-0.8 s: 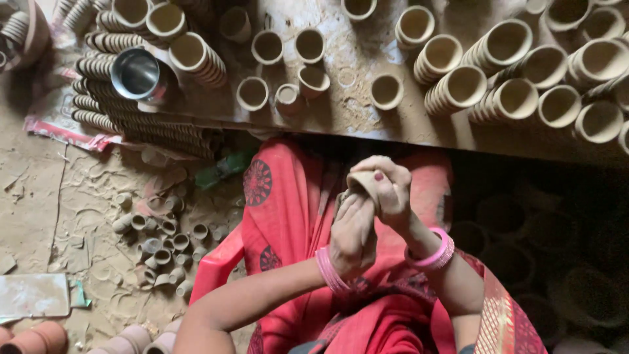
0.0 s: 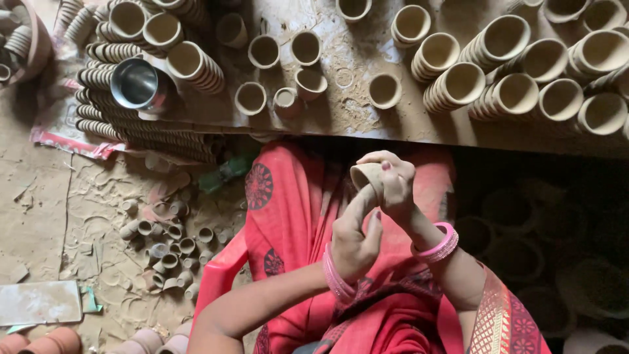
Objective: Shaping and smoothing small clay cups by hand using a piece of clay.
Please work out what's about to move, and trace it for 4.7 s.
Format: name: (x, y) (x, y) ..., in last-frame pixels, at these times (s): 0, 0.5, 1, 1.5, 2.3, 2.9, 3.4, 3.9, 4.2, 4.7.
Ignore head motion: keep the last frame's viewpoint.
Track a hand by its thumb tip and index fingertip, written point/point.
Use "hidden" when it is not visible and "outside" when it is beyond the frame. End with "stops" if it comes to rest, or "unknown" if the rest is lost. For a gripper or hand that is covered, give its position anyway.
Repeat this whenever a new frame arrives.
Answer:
small clay cup: (369, 179) (366, 187) (360, 179) (357, 171) (360, 177) (358, 182) (358, 176) (358, 178) (365, 188) (363, 192)
floppy clay-colored smoothing piece: (368, 196) (325, 184) (347, 193) (345, 203) (352, 198) (359, 194) (329, 191) (308, 199) (352, 191) (350, 198)
left hand: (370, 205)/(373, 181) (353, 215)/(368, 196) (361, 209)/(370, 181) (350, 186)/(355, 176) (357, 207)/(359, 173) (363, 211)/(369, 184) (357, 213)/(365, 192) (359, 198)/(367, 191) (366, 202)/(372, 197) (364, 205)/(370, 203)
right hand: (382, 165)/(364, 160) (369, 164)/(356, 170) (369, 159)/(357, 160) (351, 158)/(348, 154) (364, 159)/(355, 158) (365, 169)/(352, 171) (364, 165)/(355, 168) (370, 163)/(354, 170) (368, 175)/(355, 171) (366, 174)/(353, 172)

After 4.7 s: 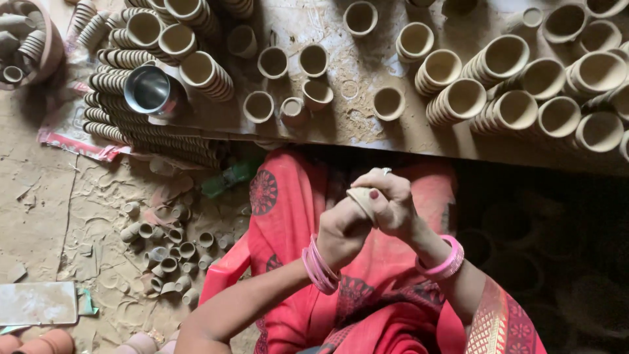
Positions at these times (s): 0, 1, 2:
floppy clay-colored smoothing piece: (353, 208) (353, 229) (355, 229)

